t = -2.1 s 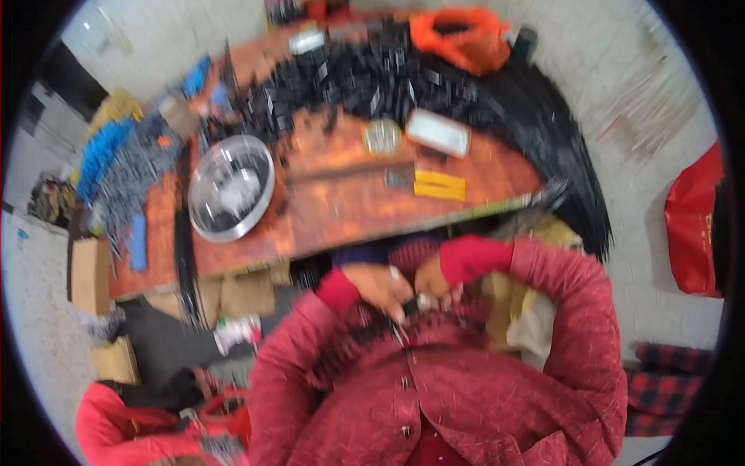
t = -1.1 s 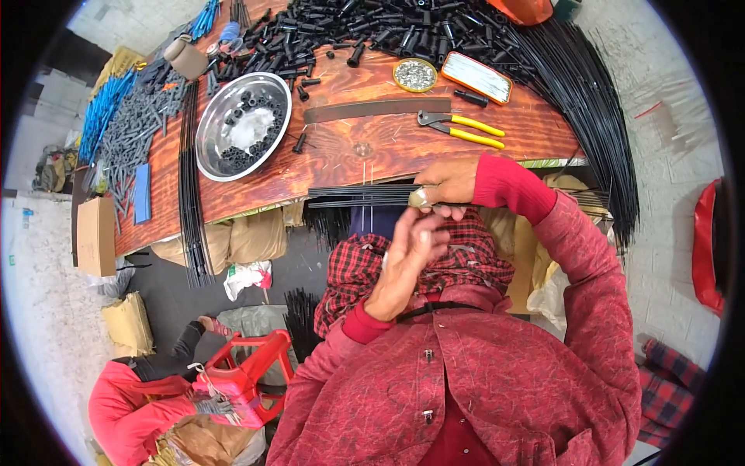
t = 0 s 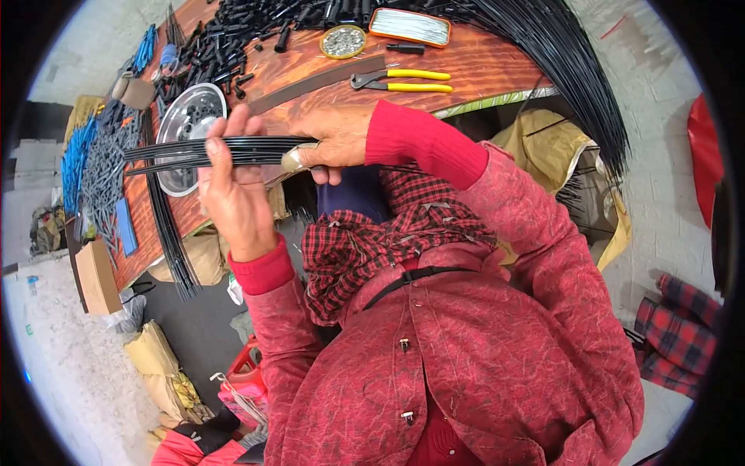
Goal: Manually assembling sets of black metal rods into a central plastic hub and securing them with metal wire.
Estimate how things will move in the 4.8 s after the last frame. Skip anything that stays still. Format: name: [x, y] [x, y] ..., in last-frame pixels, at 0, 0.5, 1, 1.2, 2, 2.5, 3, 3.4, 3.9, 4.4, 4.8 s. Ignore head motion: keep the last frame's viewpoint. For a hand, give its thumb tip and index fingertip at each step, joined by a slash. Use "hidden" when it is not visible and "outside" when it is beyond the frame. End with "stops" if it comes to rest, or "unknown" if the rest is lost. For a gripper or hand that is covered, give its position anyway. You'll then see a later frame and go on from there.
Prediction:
bundle of black metal rods: [250, 151] [217, 128] [306, 131] [330, 115] [347, 114] [343, 112] [358, 110] [372, 108] [371, 115] [378, 124] [399, 182]
left hand: [207, 139]/[222, 118] [142, 110]/[164, 77] [308, 118]/[326, 108] [340, 107]/[356, 100] [363, 109]/[372, 108] [349, 90]/[355, 90] [367, 100]/[379, 102] [361, 94]/[388, 95] [334, 81]/[371, 83] [360, 99]/[370, 94] [378, 116]/[387, 106]
right hand: [292, 159]/[304, 166] [286, 152]/[292, 163] [341, 182]/[334, 186] [358, 178]/[351, 182] [372, 184]/[367, 192] [370, 164]/[372, 160] [343, 51]/[339, 33] [334, 55]/[329, 69] [338, 62]/[330, 69] [347, 76]/[339, 76] [392, 191]/[394, 170]

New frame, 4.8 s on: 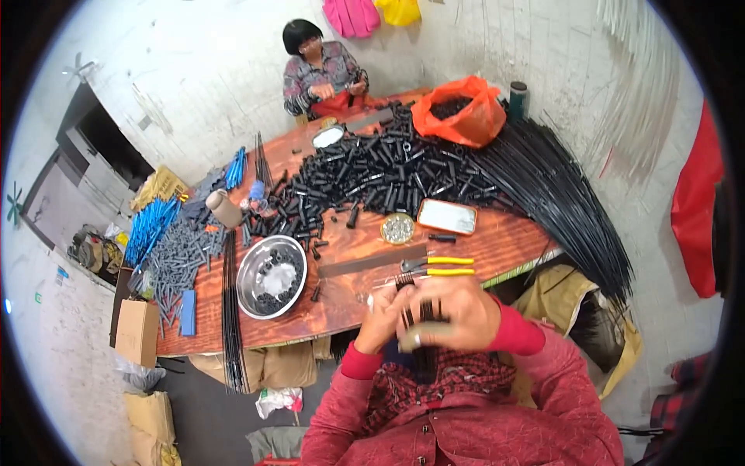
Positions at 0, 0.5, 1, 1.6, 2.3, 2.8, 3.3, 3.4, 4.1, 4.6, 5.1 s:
bundle of black metal rods: [421, 338] [423, 374] [428, 384] [426, 376] [423, 367] [421, 374] [418, 374] [420, 373] [418, 383] stops
left hand: [414, 291]/[421, 283] [408, 306]/[419, 301] [418, 316]/[428, 304] [390, 313]/[392, 300] [393, 304]/[394, 293] [402, 308]/[404, 296] [387, 313]/[388, 304] [386, 310]/[388, 299] [394, 317]/[394, 307] [390, 324]/[384, 300] [389, 318]/[394, 302]
right hand: [412, 343]/[414, 332] [485, 438]/[441, 417] [416, 341]/[407, 333] [409, 331]/[400, 326] [409, 321]/[401, 318] [415, 324]/[412, 330] [414, 327]/[410, 330] [412, 326]/[408, 330] [410, 335]/[409, 336] [402, 335]/[398, 333] [400, 331]/[395, 326]

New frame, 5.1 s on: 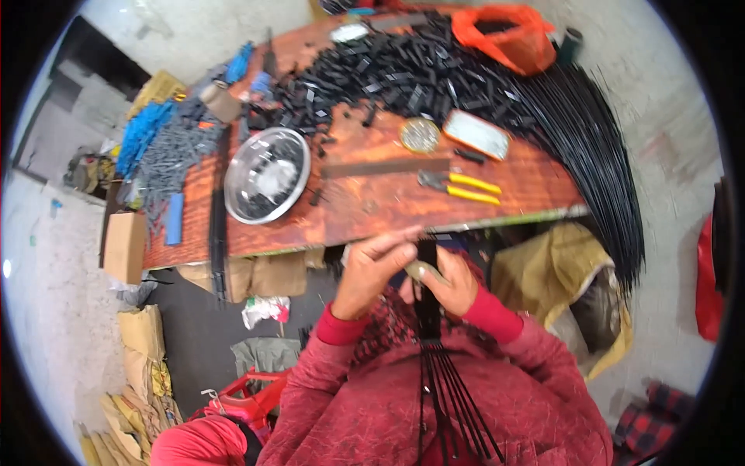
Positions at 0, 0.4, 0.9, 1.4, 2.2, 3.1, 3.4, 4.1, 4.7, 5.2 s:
left hand: [409, 248]/[417, 230] [408, 254]/[411, 241] [403, 242]/[405, 233] [327, 215]/[311, 183] [396, 232]/[396, 222] [397, 228]/[395, 219] [399, 232]/[398, 224] [292, 174]/[276, 160] [378, 225]/[391, 221] [374, 120]/[367, 114]
right hand: [418, 265]/[412, 257] [428, 270]/[421, 268] [419, 262]/[416, 265] [425, 267]/[424, 269] [414, 264]/[410, 263] [417, 256]/[411, 267] [419, 257]/[413, 266] [426, 256]/[422, 265] [419, 250]/[413, 261] [427, 246]/[420, 258]

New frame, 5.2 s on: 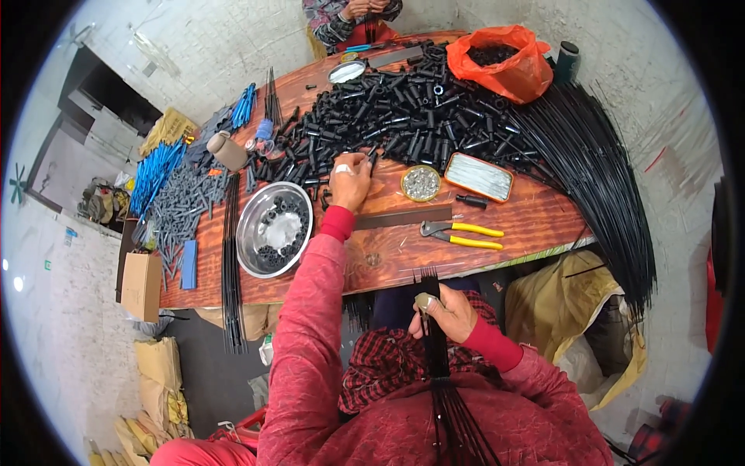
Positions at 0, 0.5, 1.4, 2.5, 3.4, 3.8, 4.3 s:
long black plastic runner tube: [371, 161] [353, 172] [366, 198] [359, 183] [358, 170] [387, 211] [371, 208]
left hand: [369, 164]/[363, 158] [360, 180]/[354, 163] [368, 200]/[362, 186] [349, 199]/[342, 182] [353, 179]/[350, 171] [382, 222]/[395, 210] [371, 219]/[377, 210]

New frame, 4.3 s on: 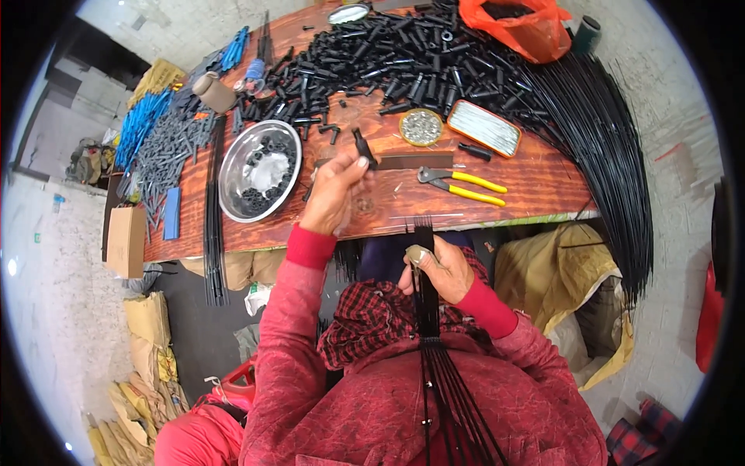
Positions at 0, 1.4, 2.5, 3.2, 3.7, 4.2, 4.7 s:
long black plastic runner tube: [364, 149] [340, 139] [354, 222] [348, 216] [349, 217] stops
small black plastic hub: [334, 135] [366, 129] [393, 229] [384, 216] stops
left hand: [364, 161]/[371, 153] [361, 133]/[361, 134] [382, 222]/[394, 215] [375, 217]/[390, 211] stops

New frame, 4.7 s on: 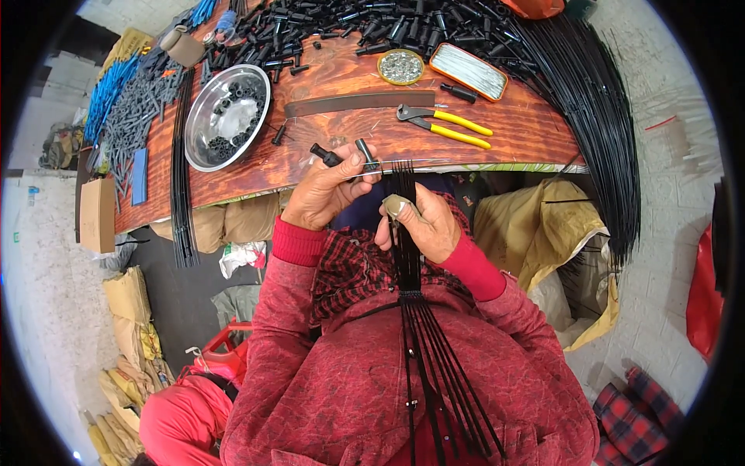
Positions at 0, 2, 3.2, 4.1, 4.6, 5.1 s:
long black plastic runner tube: [327, 155] [329, 157] [317, 170] [328, 164] [328, 167] [326, 170]
left hand: [355, 154]/[368, 148] [360, 156]/[376, 150] [345, 169]/[371, 151] [370, 163]/[379, 147] [378, 172]/[377, 148] [377, 171]/[375, 147]

